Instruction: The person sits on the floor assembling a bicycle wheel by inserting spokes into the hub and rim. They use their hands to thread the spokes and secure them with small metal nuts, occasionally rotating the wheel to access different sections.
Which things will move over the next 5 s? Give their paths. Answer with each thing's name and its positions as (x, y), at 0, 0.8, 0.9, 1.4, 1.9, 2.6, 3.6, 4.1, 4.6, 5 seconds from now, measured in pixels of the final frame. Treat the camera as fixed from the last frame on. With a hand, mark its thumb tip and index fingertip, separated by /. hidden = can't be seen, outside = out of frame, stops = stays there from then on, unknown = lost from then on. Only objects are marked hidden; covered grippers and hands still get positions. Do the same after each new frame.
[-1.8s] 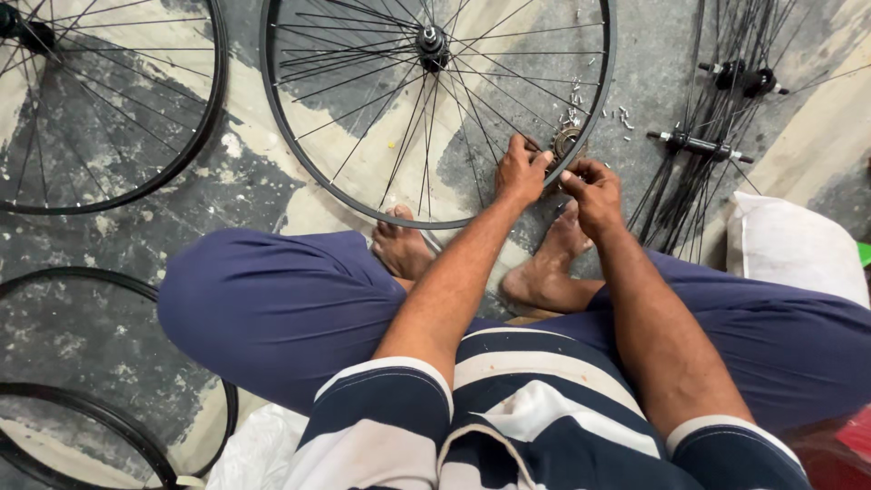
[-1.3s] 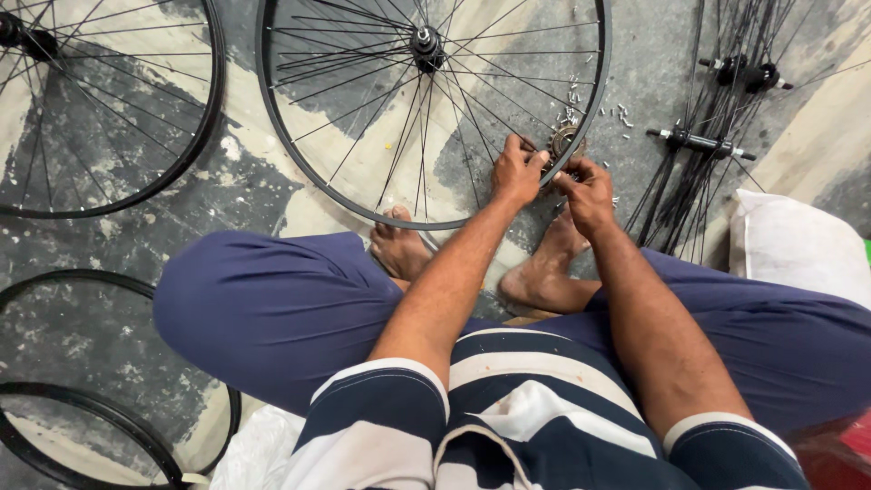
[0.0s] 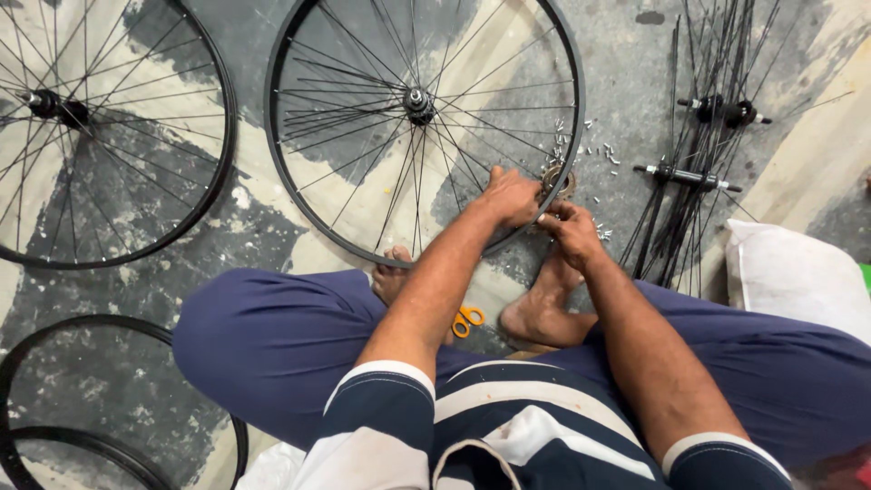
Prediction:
handful of small silver spoke nuts: hidden (550, 220) (549, 219) (546, 223) hidden hidden (568, 214) hidden hidden hidden
left hand: (540, 212)/(532, 201) (536, 205)/(528, 202) (537, 202)/(530, 199) (535, 205)/(529, 197) (534, 207)/(533, 199) (492, 192)/(483, 194) (530, 190)/(515, 182) stops
right hand: (541, 219)/(538, 209) (550, 224)/(541, 207) (550, 223)/(540, 207) (549, 214)/(541, 204) (548, 212)/(542, 203) (550, 205)/(545, 200) (563, 198)/(565, 195) (549, 205)/(548, 198) (542, 204)/(542, 197) (540, 204)/(543, 199)

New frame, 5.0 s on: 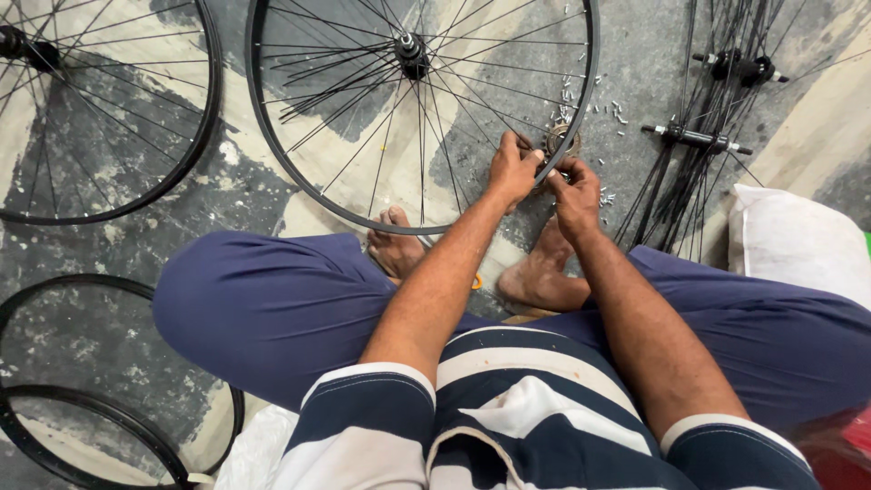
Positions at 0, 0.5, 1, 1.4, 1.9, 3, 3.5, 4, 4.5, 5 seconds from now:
black spoked bicycle wheel: (416, 59) (421, 52) (421, 54) (423, 56) (423, 66) (428, 59) (430, 61) stops
left hand: (539, 152)/(526, 145) (547, 149)/(525, 134) (548, 147)/(522, 133) (549, 150)/(526, 135) (550, 153)/(531, 144) (554, 148)/(525, 140) (430, 102)/(418, 91) (401, 76)/(403, 73) (399, 81)/(401, 82) (423, 92)/(414, 89)
right hand: (547, 170)/(550, 165) (551, 165)/(546, 157) (552, 163)/(548, 158) (554, 167)/(548, 160) (564, 168)/(555, 162) (567, 151)/(561, 157) stops

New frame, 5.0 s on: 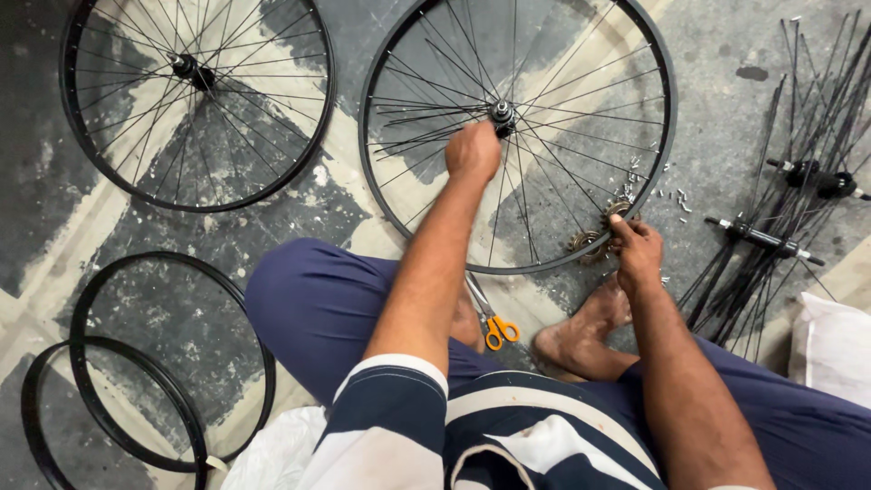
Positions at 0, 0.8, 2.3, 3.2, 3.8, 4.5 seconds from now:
black spoked bicycle wheel: (510, 121) (509, 117) (493, 122) (495, 121) stops
left hand: (496, 142)/(488, 138) (471, 175)/(471, 168) (590, 219)/(581, 213) (592, 217)/(584, 213) (592, 216)/(585, 211) (597, 216)/(592, 206)
right hand: (614, 218)/(613, 224) (616, 212)/(615, 219) (625, 233)/(626, 230) (606, 239)/(606, 232) stops

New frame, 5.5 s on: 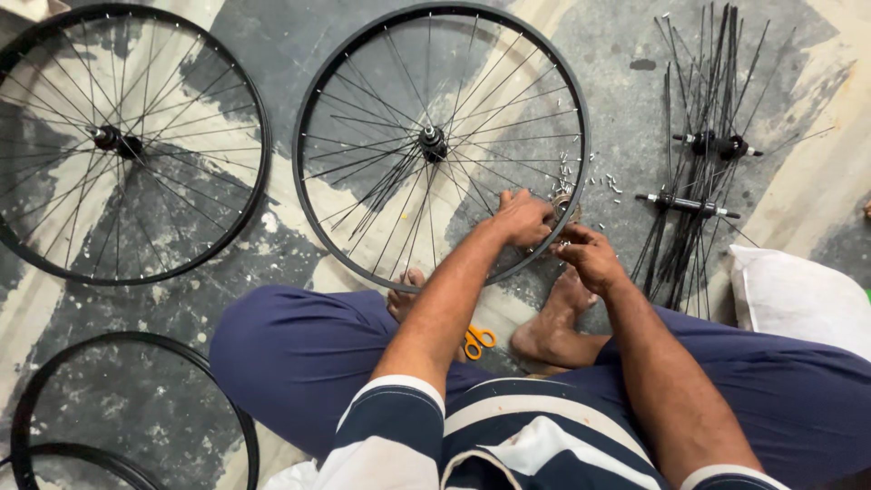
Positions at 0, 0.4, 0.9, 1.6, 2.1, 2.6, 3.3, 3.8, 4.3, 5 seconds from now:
left hand: (549, 236)/(543, 229) (550, 231)/(546, 228) (549, 233)/(548, 226) (550, 235)/(547, 230) (499, 204)/(470, 193) (519, 251)/(512, 249) (547, 222)/(537, 218) (548, 222)/(539, 217) (551, 223)/(538, 216) (550, 221)/(533, 208)
right hand: (561, 249)/(554, 227) (560, 245)/(554, 232) (557, 238)/(553, 237) (558, 240)/(555, 238) (558, 239)/(554, 237) (561, 221)/(560, 218) (565, 235)/(566, 230) (555, 241)/(558, 237) stops

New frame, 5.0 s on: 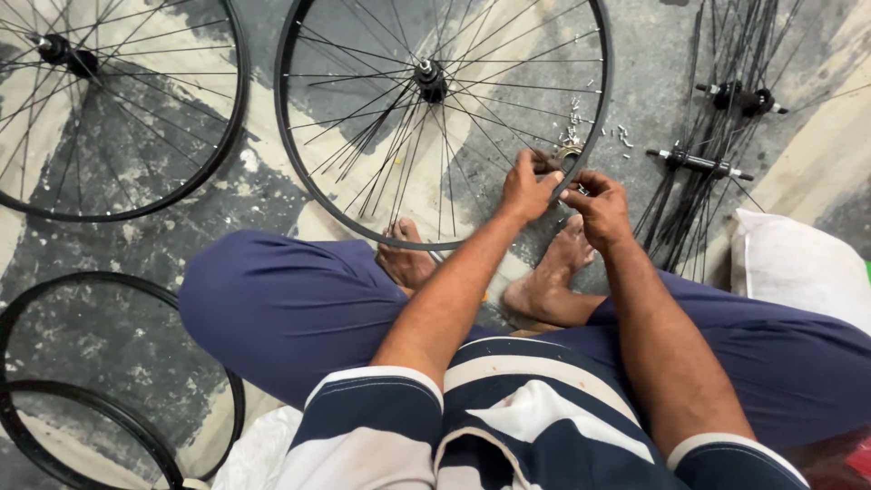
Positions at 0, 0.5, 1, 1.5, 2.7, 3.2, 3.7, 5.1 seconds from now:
left hand: (560, 172)/(542, 157) (562, 170)/(538, 160) (557, 183)/(566, 172) (566, 169)/(561, 163) (567, 168)/(564, 166) (465, 114)/(449, 90) (408, 126)/(406, 121) (516, 178)/(495, 167)
right hand: (561, 195)/(565, 178) (565, 198)/(567, 180) (611, 162)/(579, 176) (618, 151)/(581, 173) (607, 149)/(580, 169) (569, 173)/(573, 179) (565, 173)/(570, 176) (562, 170)/(570, 180)

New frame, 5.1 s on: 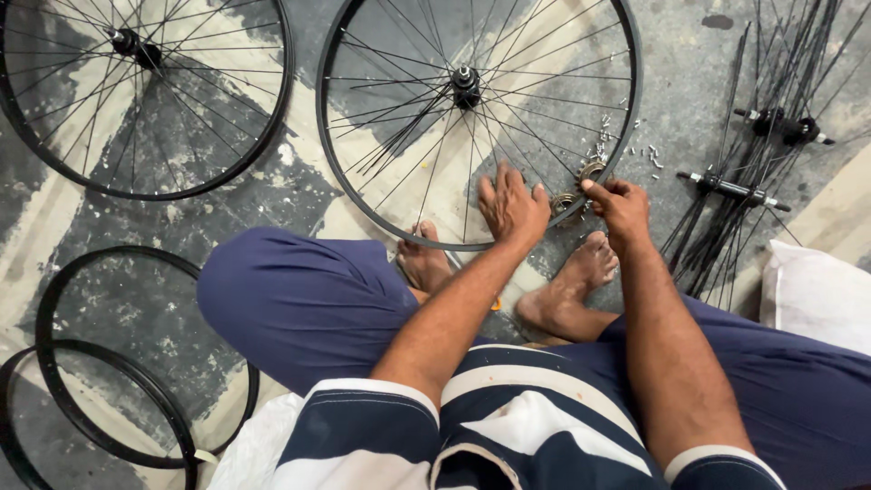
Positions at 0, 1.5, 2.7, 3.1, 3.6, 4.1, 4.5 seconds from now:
black spoked bicycle wheel: (472, 90) (496, 77) (499, 74) (495, 74) stops
left hand: (539, 190)/(519, 177) (592, 183)/(583, 178) (592, 182)/(583, 176) (591, 191)/(581, 177) (592, 196)/(585, 194) stops
right hand: (588, 185)/(596, 196) (626, 206)/(626, 208) (600, 208)/(604, 200) (597, 211)/(604, 201) (595, 212)/(600, 197) (601, 210)/(597, 197) (605, 205)/(599, 200)

